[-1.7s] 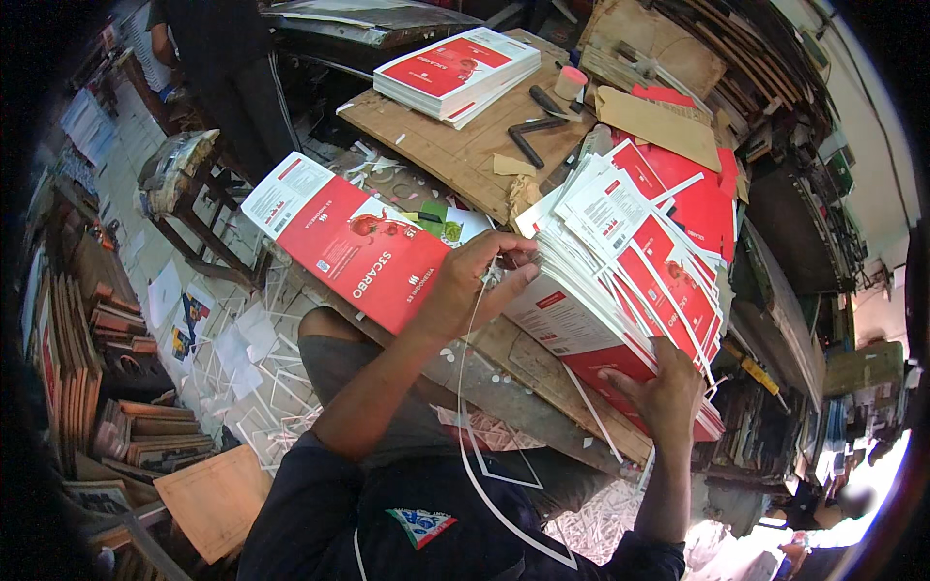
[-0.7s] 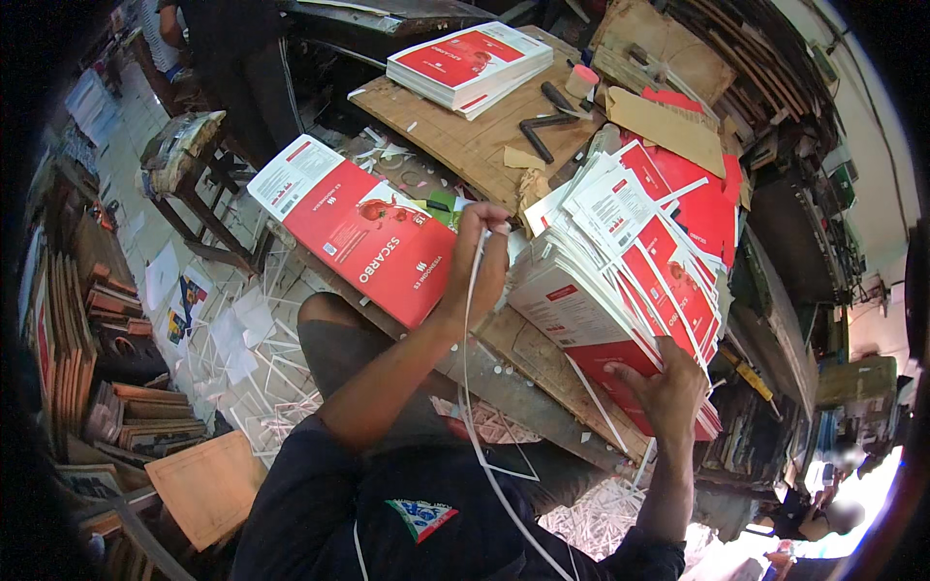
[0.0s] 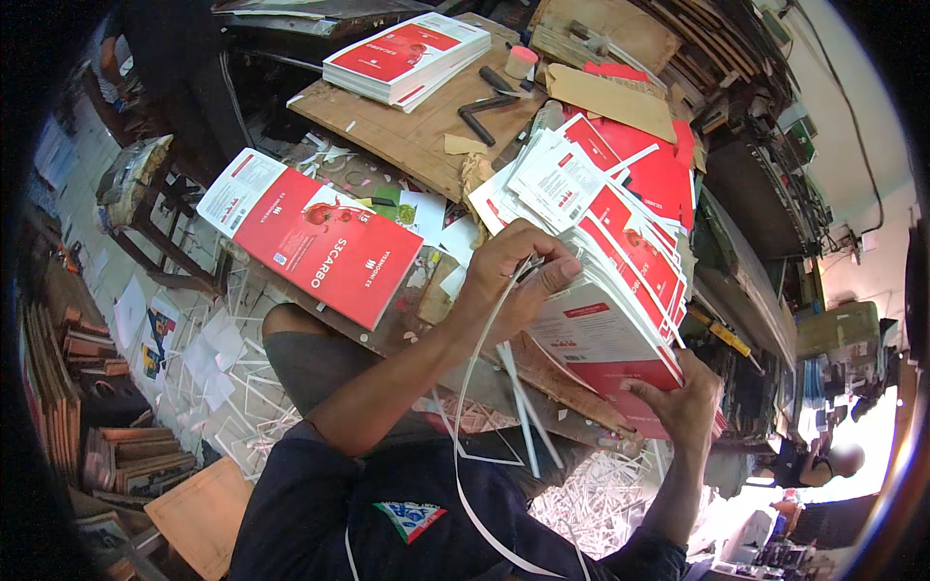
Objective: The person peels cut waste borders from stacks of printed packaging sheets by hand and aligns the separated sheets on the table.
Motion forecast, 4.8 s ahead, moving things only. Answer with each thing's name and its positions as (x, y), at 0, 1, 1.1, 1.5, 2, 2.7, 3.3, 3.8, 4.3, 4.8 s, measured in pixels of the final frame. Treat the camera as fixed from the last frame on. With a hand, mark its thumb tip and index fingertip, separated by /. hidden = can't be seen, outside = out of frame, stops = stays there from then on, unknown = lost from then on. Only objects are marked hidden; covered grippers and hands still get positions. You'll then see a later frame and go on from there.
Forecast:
stack of red and white packaging sheets: (610, 346) (723, 340) (731, 345) (810, 420) (836, 507) (715, 365) (754, 388) (742, 398) (693, 392) (605, 341)
bunch of white paper waste strips: (468, 378) (553, 367) (594, 416) (635, 428) (535, 541) (526, 425) hidden hidden hidden hidden
white paper waste borders: hidden hidden hidden (611, 350) (611, 350) (611, 350) (590, 423) (596, 446) (584, 449) hidden
left hand: (578, 280)/(564, 258) (625, 381)/(626, 234) (661, 417)/(675, 368) (661, 433)/(649, 431) (515, 556)/(522, 548) (588, 449)/(583, 433) (548, 433)/(558, 406) (565, 473)/(583, 467) (559, 571)/(576, 565) (550, 328)/(521, 233)
right hand: (626, 388)/(661, 356) (726, 389)/(748, 377) (728, 395)/(753, 379) (802, 488)/(836, 468) unknown

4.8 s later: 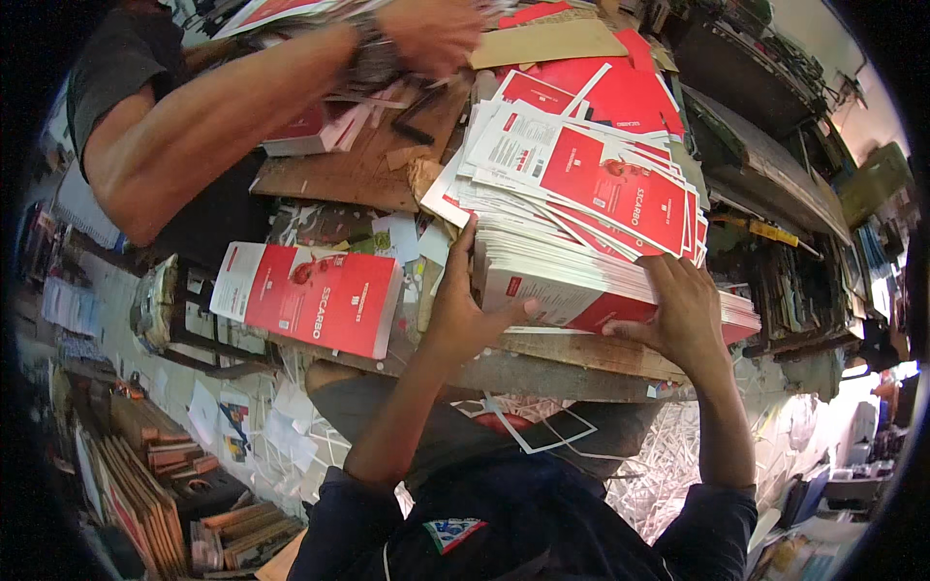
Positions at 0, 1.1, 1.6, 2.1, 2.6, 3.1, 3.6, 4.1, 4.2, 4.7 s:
stack of red and white packaging sheets: (603, 290) (619, 313) (613, 302) (595, 296) (569, 322) (572, 322) (578, 319) (572, 317) (572, 321) (589, 309)
single white paper strip: (549, 331) (549, 331) (549, 331) (549, 331) (549, 331) (561, 433) (659, 423) hidden hidden hidden
left hand: (534, 300)/(468, 217) (465, 264)/(466, 220) (470, 264)/(481, 230) (507, 311)/(478, 272) (466, 373)/(425, 342) (462, 466)/(447, 469) (622, 464)/(609, 463) (519, 352)/(489, 311) (476, 307)/(446, 279) (474, 314)/(449, 268)
right hand: (618, 326)/(647, 269) (739, 322)/(725, 298) (725, 343)/(730, 298) (701, 347)/(718, 321) (675, 338)/(670, 327) (667, 339)/(663, 334) (664, 341)/(658, 334) (671, 341)/(673, 324) (672, 347)/(680, 322) (701, 354)/(719, 331)

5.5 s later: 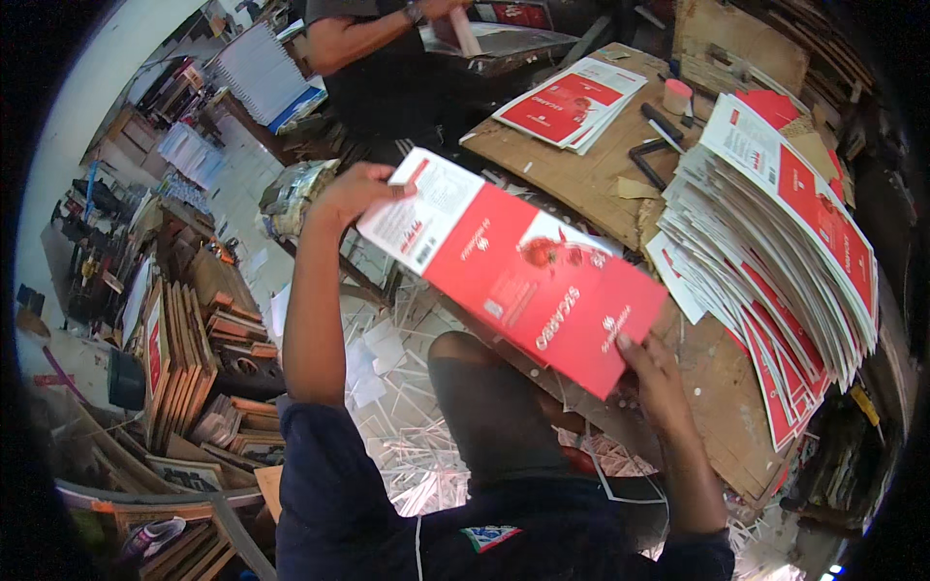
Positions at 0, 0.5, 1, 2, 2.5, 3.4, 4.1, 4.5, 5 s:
stack of red and white packaging sheets: (506, 269) (497, 266) (497, 264) (485, 262) (499, 267) (487, 264) stops
left hand: (416, 192)/(414, 188) (410, 186)/(402, 209) (418, 187)/(396, 211) (350, 193)/(357, 200) (559, 370)/(539, 322) (470, 262)/(482, 248) (389, 171)/(409, 212) (387, 174)/(379, 214) (377, 158)/(370, 159)
right hand: (627, 337)/(615, 334) (610, 323)/(615, 319) (580, 319)/(577, 307) (571, 336)/(580, 312) (597, 229)/(611, 266) (452, 185)/(510, 200) (583, 330)/(592, 316) (565, 314)/(563, 299) (635, 303)/(632, 284)

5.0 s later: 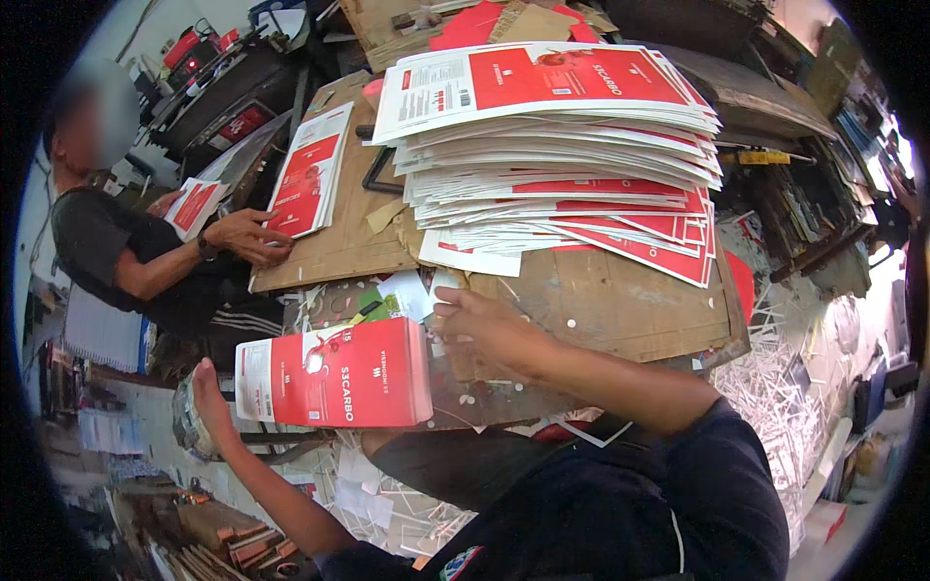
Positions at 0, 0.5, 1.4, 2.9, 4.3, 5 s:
left hand: (206, 362)/(206, 361) (242, 410)/(219, 383) (245, 430)/(206, 387) (766, 332)/(744, 304) (576, 333)/(634, 188) (645, 319)/(644, 244)
right hand: (436, 322)/(436, 297) (457, 352)/(429, 307) (437, 333)/(398, 299) (474, 299)/(486, 299) (500, 307)/(509, 310) (477, 299)/(487, 300)

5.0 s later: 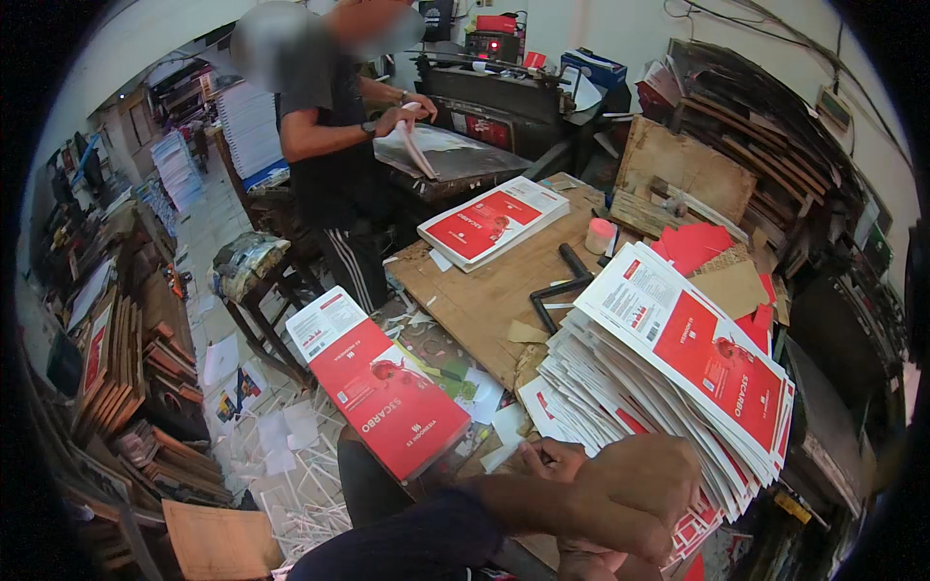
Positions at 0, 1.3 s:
left hand: outside/(646, 555) (643, 227)/(628, 226)

